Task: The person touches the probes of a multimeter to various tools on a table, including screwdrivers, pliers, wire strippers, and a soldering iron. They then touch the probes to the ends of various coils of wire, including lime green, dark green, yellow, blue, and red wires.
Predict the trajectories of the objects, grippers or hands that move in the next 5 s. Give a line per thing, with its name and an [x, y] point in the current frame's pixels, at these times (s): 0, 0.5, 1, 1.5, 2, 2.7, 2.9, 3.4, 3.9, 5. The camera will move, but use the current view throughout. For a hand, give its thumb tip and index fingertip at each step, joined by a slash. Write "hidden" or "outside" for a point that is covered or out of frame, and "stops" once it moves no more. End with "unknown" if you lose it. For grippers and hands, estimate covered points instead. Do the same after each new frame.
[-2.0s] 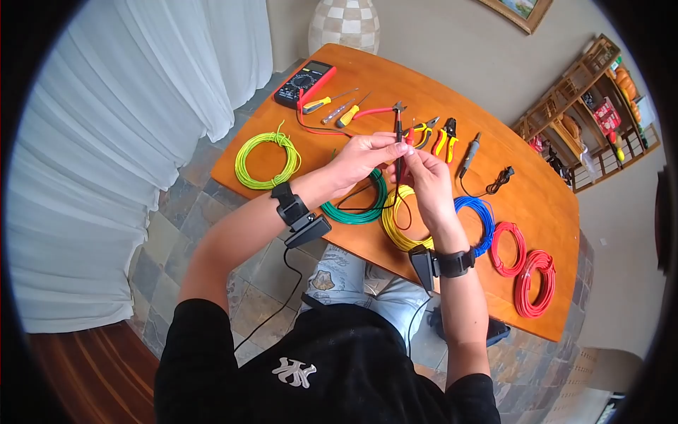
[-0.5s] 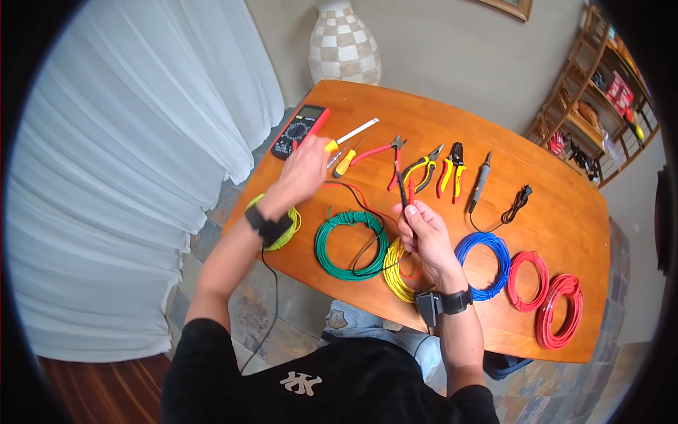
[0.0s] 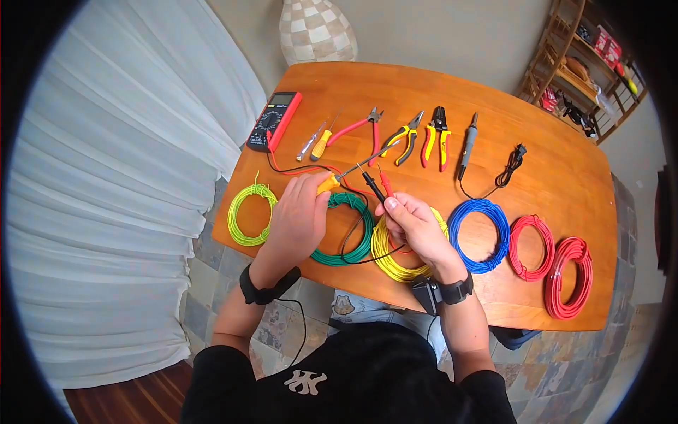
red and black multimeter probes: [386, 197] [389, 194] [388, 198] [395, 201] [386, 203] [393, 183] [384, 191] stops
yellow-handled screwdriver: [335, 180] [338, 185] [334, 186] [331, 188] [361, 188] [332, 164] [327, 175] [333, 181] [324, 176] [293, 134]

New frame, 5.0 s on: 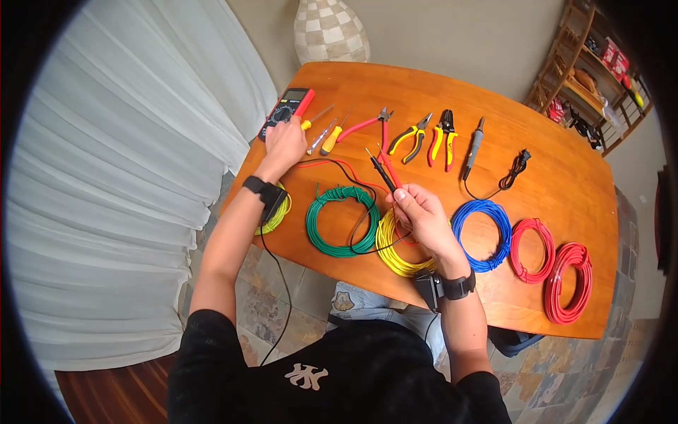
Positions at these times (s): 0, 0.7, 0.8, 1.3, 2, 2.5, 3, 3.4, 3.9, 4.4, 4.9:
clear tester screwdriver: [322, 136] [327, 128] [329, 123] [355, 151] [353, 152] [323, 130] stops
yellow-handled screwdriver: [336, 131] [336, 131] [336, 131] [336, 131] [336, 131] [336, 131] [336, 131] [336, 131] [336, 131] [345, 129] [365, 160]
left hand: [302, 132]/[296, 126] [313, 142]/[306, 143] [314, 142]/[307, 141] [333, 167]/[333, 158] [331, 168]/[330, 158] [310, 147]/[306, 145] [308, 143]/[305, 141] [304, 136]/[302, 136] [319, 135]/[306, 138] [338, 141]/[328, 137] [349, 176]/[347, 164]

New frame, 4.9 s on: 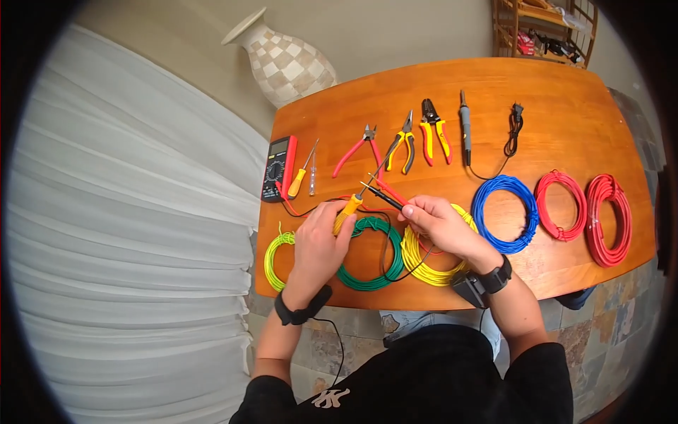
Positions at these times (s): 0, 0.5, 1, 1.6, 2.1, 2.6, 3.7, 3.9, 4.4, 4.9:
red and black multimeter probes: [393, 199] [388, 214] [378, 225] [381, 223] [399, 197] [394, 207] [392, 203] [391, 207] [404, 190] [404, 189]
yellow-handled screwdriver: [355, 201] [349, 221] [318, 165] [330, 162] stops
red-handled diagonal cutters: [366, 144] [366, 144] [366, 144] [366, 144] [353, 166] [353, 198] [363, 143] stops
yellow and black needle-nose pliers: [404, 141] [404, 141] [404, 141] [404, 141] [404, 141] [404, 141] [404, 141] [404, 141] [394, 136] [367, 180]
left hand: [352, 216]/[345, 205] [348, 235]/[337, 225] [318, 176]/[310, 178] [386, 178]/[348, 142] [348, 213]/[328, 166] [338, 243]/[325, 193] [371, 176]/[341, 145] [383, 168]/[355, 138] [393, 165]/[375, 144] [354, 213]/[346, 182]
right hand: [404, 210]/[400, 222] [398, 224]/[395, 235] [390, 234]/[388, 246] [390, 233]/[387, 245] [408, 206]/[401, 220] [403, 212]/[398, 226] [402, 214]/[396, 226] [402, 218]/[395, 230] [413, 201]/[405, 215] [412, 197]/[407, 209]

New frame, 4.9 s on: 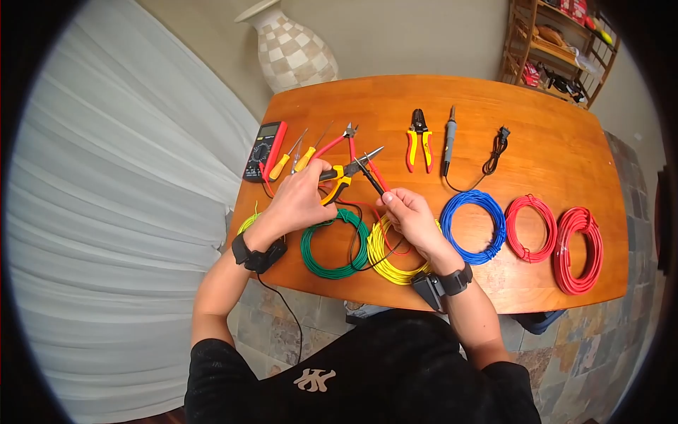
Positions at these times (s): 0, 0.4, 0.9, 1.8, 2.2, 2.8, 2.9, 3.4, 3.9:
red and black multimeter probes: [378, 187] [377, 184] [383, 180] [410, 165] [393, 176] [396, 173] [397, 172] [408, 167] [456, 162]
yellow and black needle-nose pliers: [345, 173] [343, 169] [376, 130] [380, 132] stops
yellow and red wire stripper: [418, 136] [418, 136] [418, 136] [402, 128] [349, 165] [351, 165] [353, 158] [414, 132] [415, 128]
left hand: [328, 201]/[325, 171] [326, 198]/[323, 169] [380, 151]/[364, 142] [392, 158]/[381, 135] [325, 197]/[328, 158] [332, 196]/[331, 157] [339, 191]/[337, 154] [420, 154]/[399, 122] [451, 145]/[446, 140]
right hand: [385, 195]/[378, 205] [384, 194]/[375, 206] [390, 192]/[379, 200] [412, 177]/[400, 184] [398, 185]/[389, 195] [400, 184]/[391, 192] [402, 183]/[391, 191] [414, 180]/[399, 186] [460, 177]/[443, 179]

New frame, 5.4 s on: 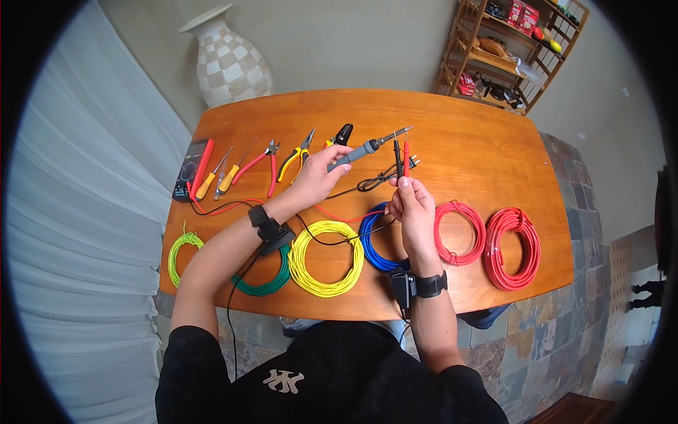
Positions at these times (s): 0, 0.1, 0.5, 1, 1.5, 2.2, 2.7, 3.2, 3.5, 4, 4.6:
red and black multimeter probes: [403, 170] [402, 169] [400, 168] [403, 168] [336, 185] [306, 197] [309, 198] [308, 199] [311, 196] stops
yellow-handled screwdriver: [211, 177] [211, 177] [211, 177] [211, 177] [212, 176] [243, 187] [261, 191] [259, 191] [244, 183] [210, 181] [206, 181]
left hand: [346, 167]/[349, 152] [346, 168]/[350, 153] [348, 169]/[352, 153] [365, 161]/[356, 144] [212, 175]/[210, 171] [240, 196]/[238, 181] [257, 202]/[255, 185] [257, 204]/[253, 188] [240, 192]/[236, 176] [211, 182]/[205, 179] [207, 187]/[203, 191]
right hand: [404, 178]/[390, 183] [404, 177]/[390, 183] [403, 175]/[390, 179] [405, 176]/[392, 181] [342, 195]/[330, 201] [314, 205]/[307, 215] [317, 205]/[308, 218] [316, 206]/[307, 218] [318, 204]/[310, 216] stops

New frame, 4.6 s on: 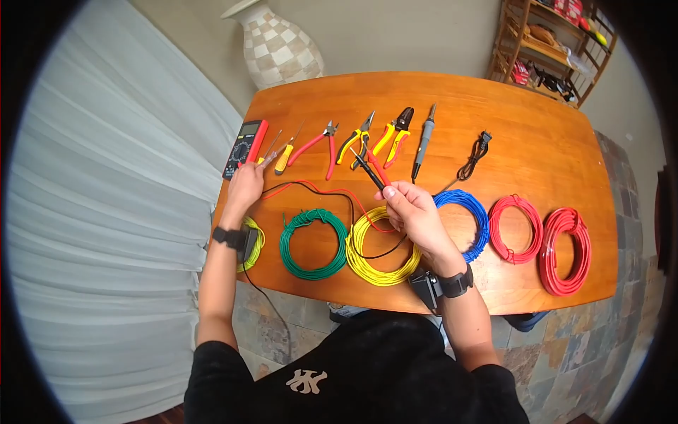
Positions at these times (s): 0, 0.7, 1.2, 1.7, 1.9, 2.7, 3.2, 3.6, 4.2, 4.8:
clear tester screwdriver: [270, 158] [326, 164] [330, 167] [272, 154] stops
yellow-handled screwdriver: [288, 151] [288, 151] [288, 151] [288, 151] [288, 151] [331, 173] [322, 176] [313, 174] [293, 165] [279, 159]
left hand: [261, 168]/[257, 171] [305, 179]/[309, 170] [306, 185]/[311, 176] [263, 167]/[260, 165] [276, 164]/[271, 157] [319, 193]/[312, 177] [313, 198]/[306, 183] [303, 194]/[296, 181] [305, 159]/[288, 143] [324, 178]/[303, 153]

